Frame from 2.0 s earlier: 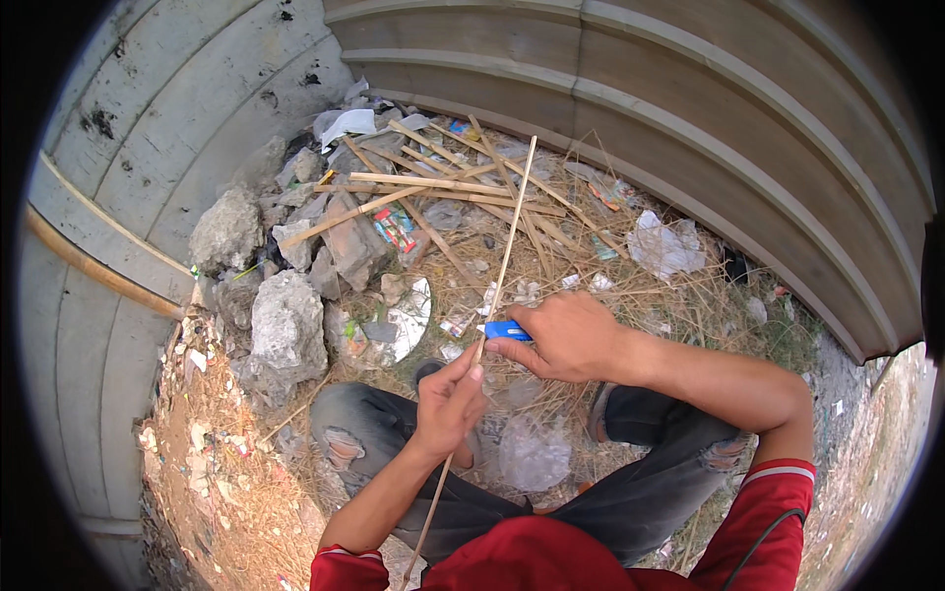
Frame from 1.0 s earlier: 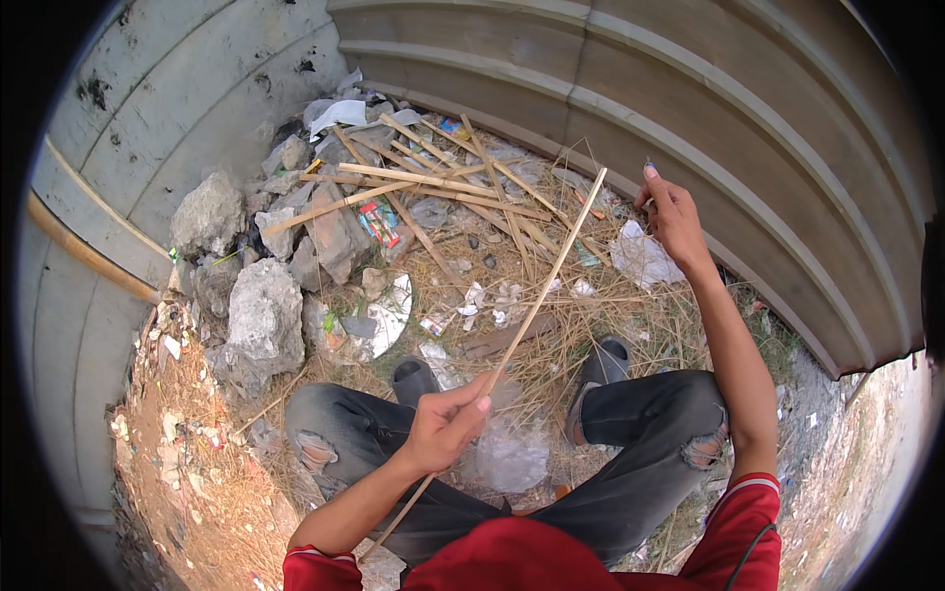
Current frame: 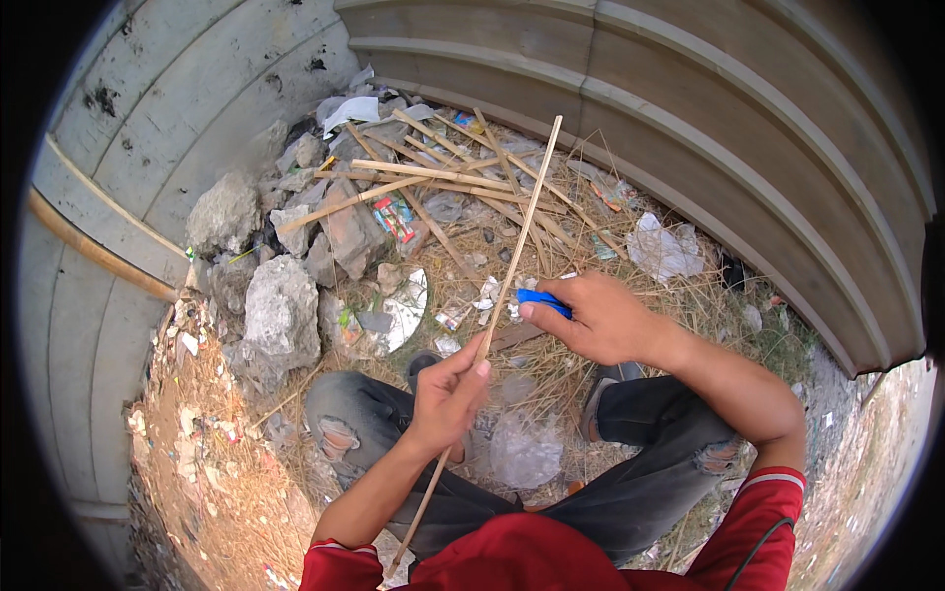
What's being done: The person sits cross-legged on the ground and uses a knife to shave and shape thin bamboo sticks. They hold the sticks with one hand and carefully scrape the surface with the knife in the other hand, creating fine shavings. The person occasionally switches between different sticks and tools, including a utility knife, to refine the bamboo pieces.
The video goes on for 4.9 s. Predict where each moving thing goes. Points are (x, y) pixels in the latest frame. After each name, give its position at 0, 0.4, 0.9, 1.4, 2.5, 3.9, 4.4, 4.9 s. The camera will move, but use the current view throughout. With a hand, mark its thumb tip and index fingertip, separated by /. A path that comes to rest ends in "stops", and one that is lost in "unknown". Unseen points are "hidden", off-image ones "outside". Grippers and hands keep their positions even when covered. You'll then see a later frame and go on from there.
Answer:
thin bamboo stick: (492, 328) (478, 338) (542, 383) (513, 345) (521, 368) (492, 351) (596, 315) (792, 409)
blue utility knife: (543, 303) (518, 299) (661, 162) (612, 204) (674, 164) (728, 165) (780, 200) (755, 505)
left hand: (486, 366)/(491, 331) (474, 358)/(489, 330) (505, 412)/(526, 386) (488, 378)/(516, 360) (500, 402)/(521, 384) (474, 391)/(501, 376) (472, 409)/(487, 369) (355, 337)/(353, 314)
right hand: (526, 317)/(549, 317) (508, 312)/(540, 301) (649, 153)/(658, 186) (579, 208)/(578, 232) (667, 161)/(673, 202) (706, 150)/(699, 188) (770, 163)/(758, 176) (770, 495)/(767, 490)

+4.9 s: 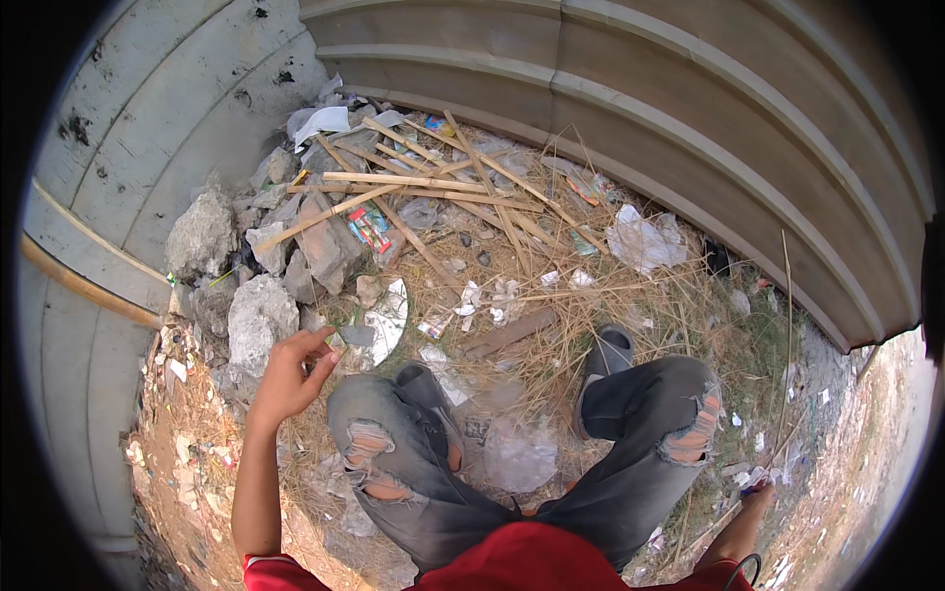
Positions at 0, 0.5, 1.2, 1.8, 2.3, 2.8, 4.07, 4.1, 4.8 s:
thin bamboo stick: (784, 392) (704, 425) stops
blue utility knife: (754, 489) (747, 426) (673, 376) (671, 329) (791, 224) hidden (789, 198) (800, 195) (726, 259)
wide bamboo slat: (403, 180) (403, 180) (414, 185) (364, 204) (224, 144) (376, 277) (595, 242) (607, 231) (495, 227)
left hand: (335, 356)/(332, 332) (431, 255)/(432, 239) (428, 198)/(428, 181) (386, 206)/(381, 190) (245, 157)/(244, 159) (389, 323)/(425, 289) (209, 412)/(200, 390) (197, 397)/(189, 374) (514, 210)/(506, 164)
right hand: (769, 478)/(765, 474) (747, 418)/(746, 424) (667, 376)/(669, 378) (662, 335)/(664, 333) (706, 209)/(709, 212) (448, 125)/(473, 104) (727, 117)/(708, 105) (744, 113)/(727, 98) (613, 230)/(607, 218)

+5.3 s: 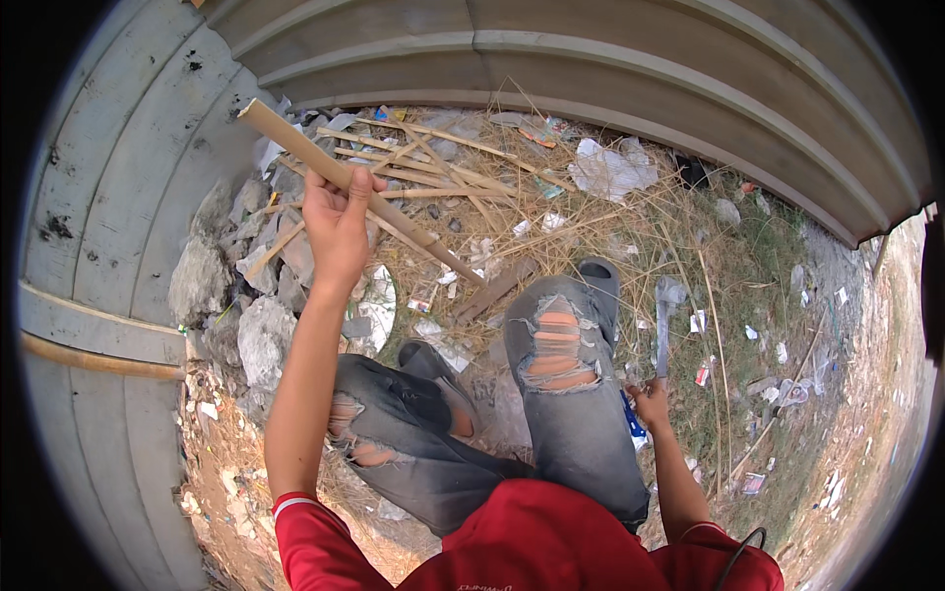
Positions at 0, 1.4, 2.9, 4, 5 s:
wide bamboo slat: (369, 199) (421, 181) (398, 187) (395, 189) (407, 193)
machete: (661, 352) (537, 212) (544, 269) (536, 279) (521, 295)
left hand: (367, 172)/(355, 170) (421, 167)/(409, 152) (401, 182)/(387, 175) (393, 187)/(387, 176) (408, 188)/(403, 180)
right hand: (634, 386)/(648, 382) (566, 315)/(583, 251) (552, 334)/(562, 296) (548, 340)/(559, 299) (540, 360)/(547, 322)

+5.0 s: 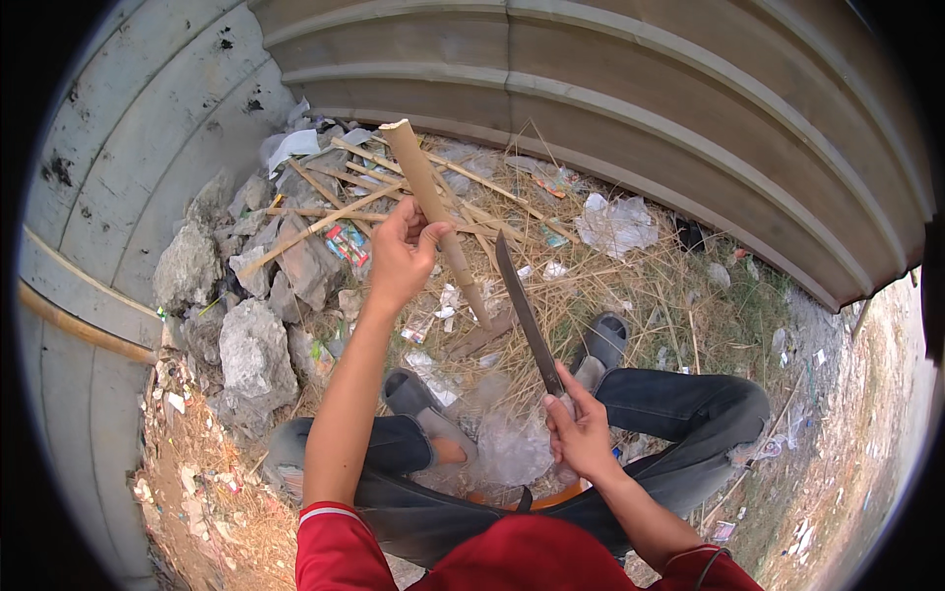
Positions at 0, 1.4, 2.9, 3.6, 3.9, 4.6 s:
wide bamboo slat: (440, 225) (427, 224) (433, 227) (422, 234) stops
machete: (534, 340) (628, 267) (505, 363) (563, 270) (505, 340) (545, 266)
left hand: (443, 220)/(438, 211) (434, 216)/(422, 211) (442, 219)/(431, 216) (421, 223)/(413, 213) (423, 215)/(416, 203) (423, 224)/(415, 217)
right hand: (547, 404)/(555, 368) (573, 404)/(618, 344) (507, 406)/(517, 375) (560, 363)/(584, 309) (519, 391)/(524, 358) (536, 370)/(567, 304)

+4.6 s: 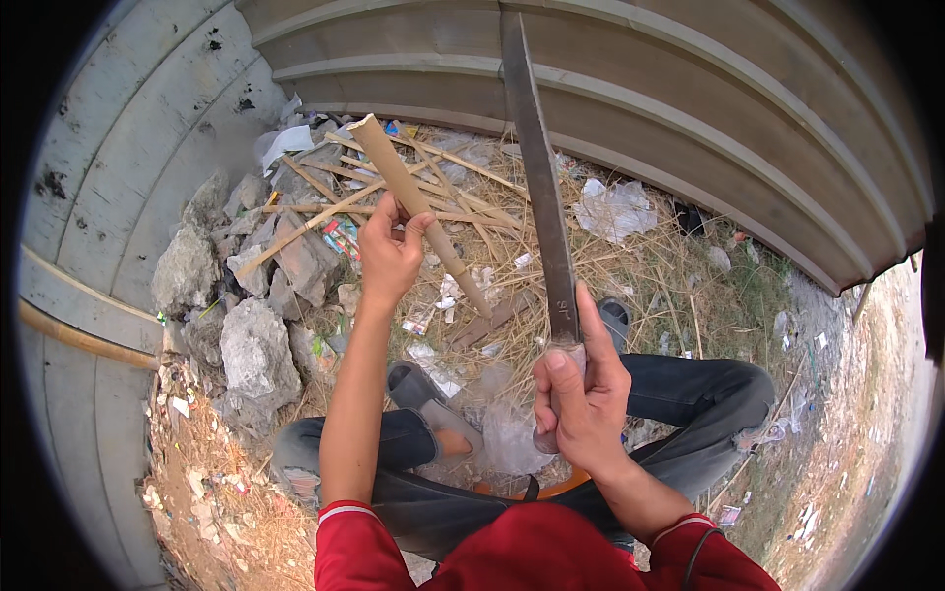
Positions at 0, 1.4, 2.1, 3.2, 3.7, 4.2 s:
wide bamboo slat: (425, 219) (418, 220) (404, 229) (400, 265) (401, 255) (416, 250)
machete: (554, 251) (490, 312) (529, 394) (521, 359) (513, 342) (499, 326)
left hand: (427, 210)/(419, 204) (417, 212)/(409, 198) (403, 213)/(395, 205) (399, 231)/(398, 218) (383, 228)/(414, 230) (391, 235)/(445, 240)
right hand: (547, 357)/(576, 289) (502, 397)/(511, 357) (527, 413)/(534, 391) (520, 401)/(530, 374) (515, 401)/(526, 367) (515, 415)/(524, 369)

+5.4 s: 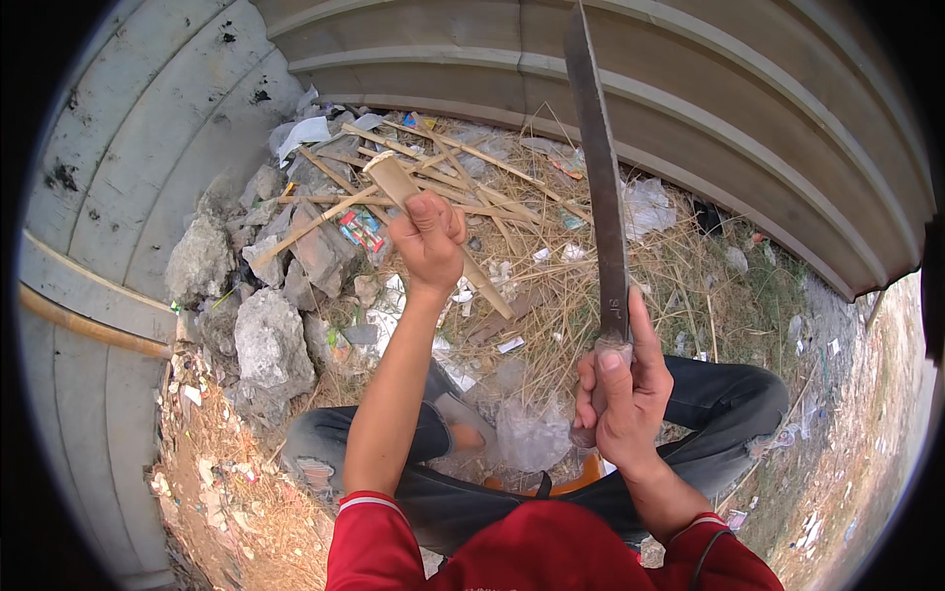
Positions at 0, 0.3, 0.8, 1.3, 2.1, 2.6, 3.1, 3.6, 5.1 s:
machete: (610, 244) (534, 331) (541, 360) (550, 297) (579, 261) (566, 320) (556, 349) (539, 370) (499, 326)
left hand: (415, 197)/(439, 230) (430, 192)/(453, 227) (413, 183)/(441, 217) (412, 182)/(441, 217) (402, 177)/(432, 213) (399, 179)/(432, 216) (416, 181)/(444, 215) (396, 185)/(426, 220) (392, 203)/(427, 233)
right hand: (602, 358)/(627, 294) (557, 400)/(560, 365) (559, 397)/(567, 365) (554, 407)/(566, 361) (586, 386)/(605, 324) (565, 393)/(579, 355) (561, 407)/(567, 377) (543, 404)/(546, 377) (521, 408)/(521, 368)

